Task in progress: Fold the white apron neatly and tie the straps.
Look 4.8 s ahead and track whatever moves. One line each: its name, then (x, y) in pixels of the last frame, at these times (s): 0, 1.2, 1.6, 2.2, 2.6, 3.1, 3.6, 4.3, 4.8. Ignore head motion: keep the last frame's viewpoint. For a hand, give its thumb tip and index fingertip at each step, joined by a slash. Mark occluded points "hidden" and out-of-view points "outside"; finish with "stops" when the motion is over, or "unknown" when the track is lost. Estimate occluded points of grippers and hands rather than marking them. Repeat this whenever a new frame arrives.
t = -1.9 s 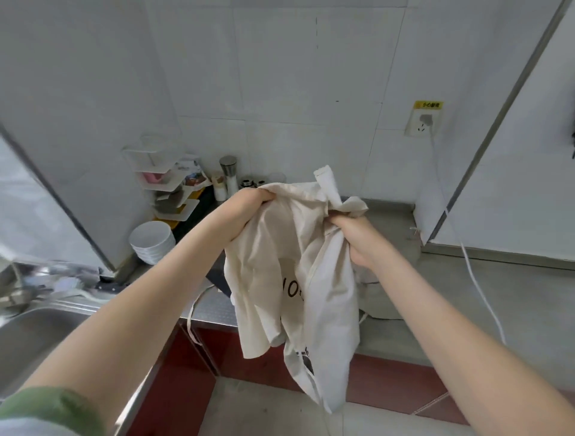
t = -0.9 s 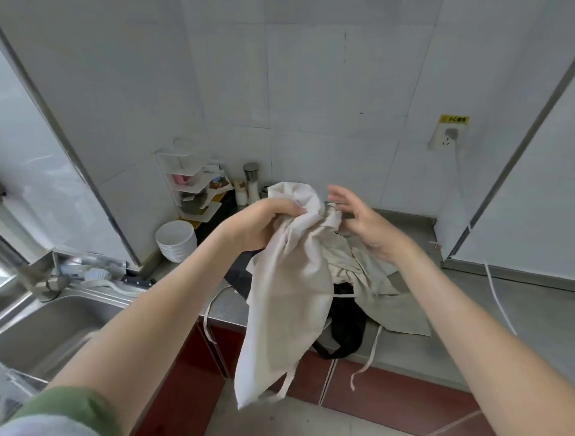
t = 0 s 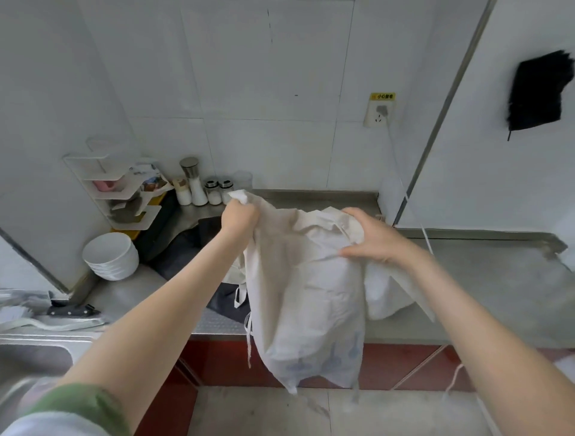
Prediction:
white apron with utensil print: (307, 288) (336, 309) (329, 312) (316, 306) (323, 302) (300, 300) (307, 281) (311, 293) (315, 270)
left hand: (247, 212)/(252, 210) (350, 250)/(355, 255) (341, 249)/(351, 247) (339, 229)/(331, 232) (312, 228)/(294, 238) (288, 251)/(278, 239) (249, 201)/(252, 207) (257, 227)/(254, 227) (226, 222)/(225, 227)
right hand: (341, 250)/(340, 214) (370, 209)/(352, 217) (370, 198)/(354, 209) (331, 238)/(328, 233) (349, 238)/(360, 249) (364, 247)/(369, 255) (378, 211)/(372, 207) (363, 254)/(375, 257) (388, 223)/(395, 227)

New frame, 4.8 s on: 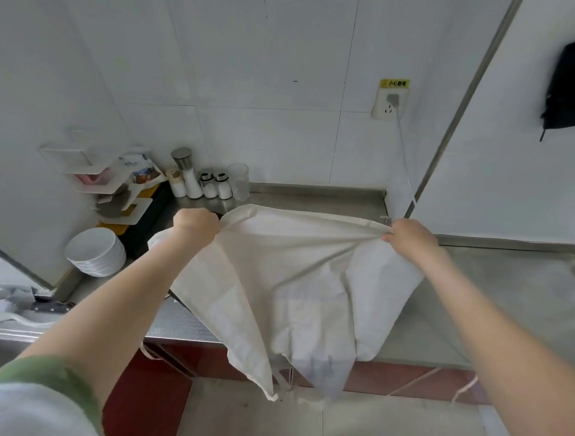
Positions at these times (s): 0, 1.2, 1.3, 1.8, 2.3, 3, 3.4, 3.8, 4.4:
white apron with utensil print: (301, 283) (295, 267) (293, 268) (282, 266) (289, 275) (293, 273) (285, 269) (284, 272) (289, 271)
left hand: (205, 227)/(204, 231) (275, 262)/(277, 228) (257, 271)/(273, 230) (210, 227)/(215, 214) (287, 266)/(281, 241) (285, 268)/(278, 238) (240, 243)/(223, 230) (220, 259)/(181, 274) (187, 292)/(184, 297)
right hand: (386, 233)/(395, 237) (297, 250)/(304, 238) (298, 249)/(305, 239) (300, 247)/(307, 233) (368, 273)/(380, 266) (385, 277)/(403, 270) (302, 255)/(309, 234) (296, 269)/(299, 245) (254, 323)/(252, 300)

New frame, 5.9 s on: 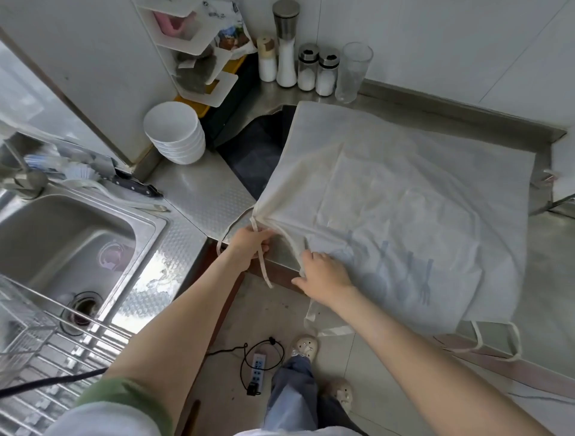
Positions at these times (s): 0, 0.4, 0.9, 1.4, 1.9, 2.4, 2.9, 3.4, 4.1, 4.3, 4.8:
white apron with utensil print: (391, 216) (390, 216) (397, 217) (433, 222) (429, 224) (443, 245) (445, 239) (444, 237) (396, 226) (395, 227) (399, 221)
left hand: (271, 231)/(270, 235) (265, 215)/(275, 213) (275, 218)/(290, 198) (379, 268)/(411, 273) (361, 200)/(361, 204) (434, 181)/(441, 162) (427, 178)/(407, 179) (442, 147)/(453, 136) (363, 132)/(340, 131) (369, 134)/(338, 149) (403, 115)/(402, 122)
right hand: (294, 272)/(304, 253) (305, 263)/(311, 267) (331, 254)/(340, 227) (363, 223)/(393, 174) (444, 227)/(437, 221) (415, 194)/(459, 161) (496, 208)/(498, 191) (508, 200)/(495, 194) (413, 202)/(412, 205) (431, 200)/(432, 198) (440, 220)/(448, 218)

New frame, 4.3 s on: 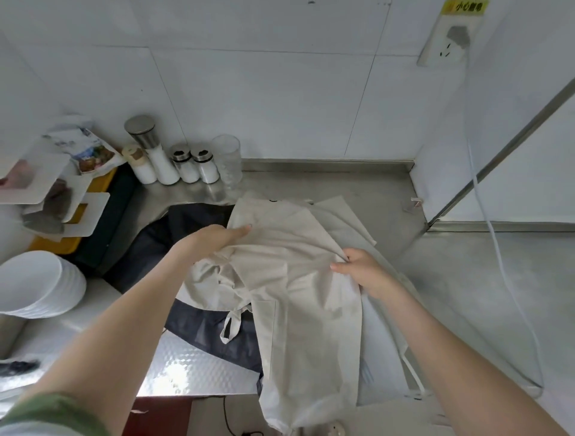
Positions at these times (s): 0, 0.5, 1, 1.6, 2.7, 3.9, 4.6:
white apron with utensil print: (307, 306) (306, 304) (292, 315) (272, 321) (275, 306) (267, 295) (270, 292)
left hand: (252, 226)/(233, 241) (270, 212)/(269, 221) (256, 172)/(244, 183) (287, 288)/(311, 266) (257, 258)/(246, 225) (336, 281)/(329, 257) (351, 297)/(337, 253)
right hand: (330, 267)/(329, 265) (346, 280)/(350, 277) (300, 279)/(308, 245) (338, 310)/(360, 286) (344, 288)/(359, 264) (392, 236)/(389, 228) (427, 307)/(427, 268)

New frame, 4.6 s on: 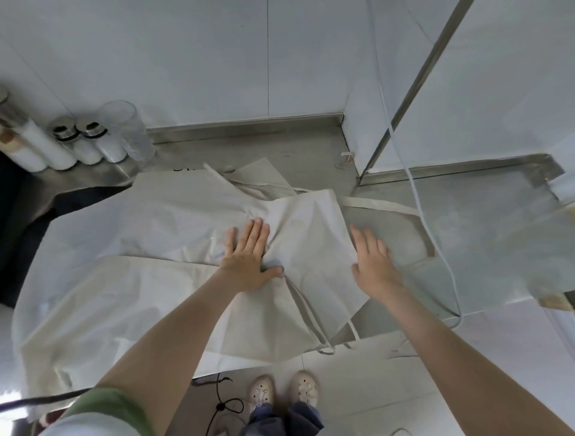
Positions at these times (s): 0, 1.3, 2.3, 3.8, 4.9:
white apron with utensil print: (193, 274) (199, 273) (178, 291) (187, 294) (176, 253)
left hand: (282, 264)/(264, 222) (44, 344)/(47, 337) outside (118, 263)/(115, 256) (91, 250)/(53, 219)
right hand: (356, 262)/(355, 224) (215, 295)/(226, 266) (95, 312)/(93, 272) (236, 277)/(240, 265) (184, 247)/(170, 215)

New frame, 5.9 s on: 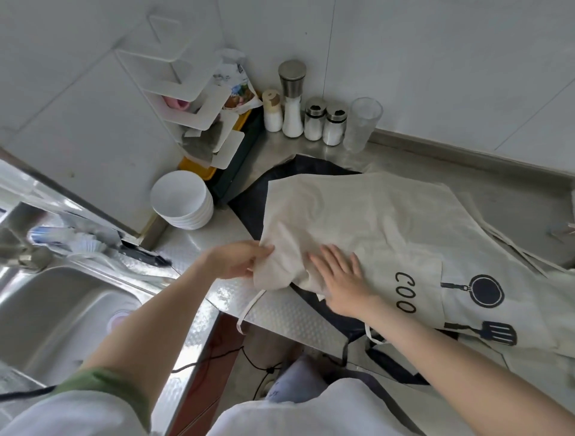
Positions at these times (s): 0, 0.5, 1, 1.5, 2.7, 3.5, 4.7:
white apron with utensil print: (386, 252) (391, 251) (411, 251) (385, 252) (376, 270) (387, 268) (385, 294)
left hand: (275, 248)/(279, 255) (284, 257)/(284, 267) (301, 236)/(307, 246) (240, 276)/(248, 273) (486, 317)/(492, 284) (525, 300)/(509, 289) (398, 237)/(387, 214)
right hand: (324, 293)/(313, 247) (343, 271)/(331, 232) (347, 238)/(352, 203) (336, 288)/(328, 272) (509, 349)/(492, 329) outside (450, 248)/(433, 222)

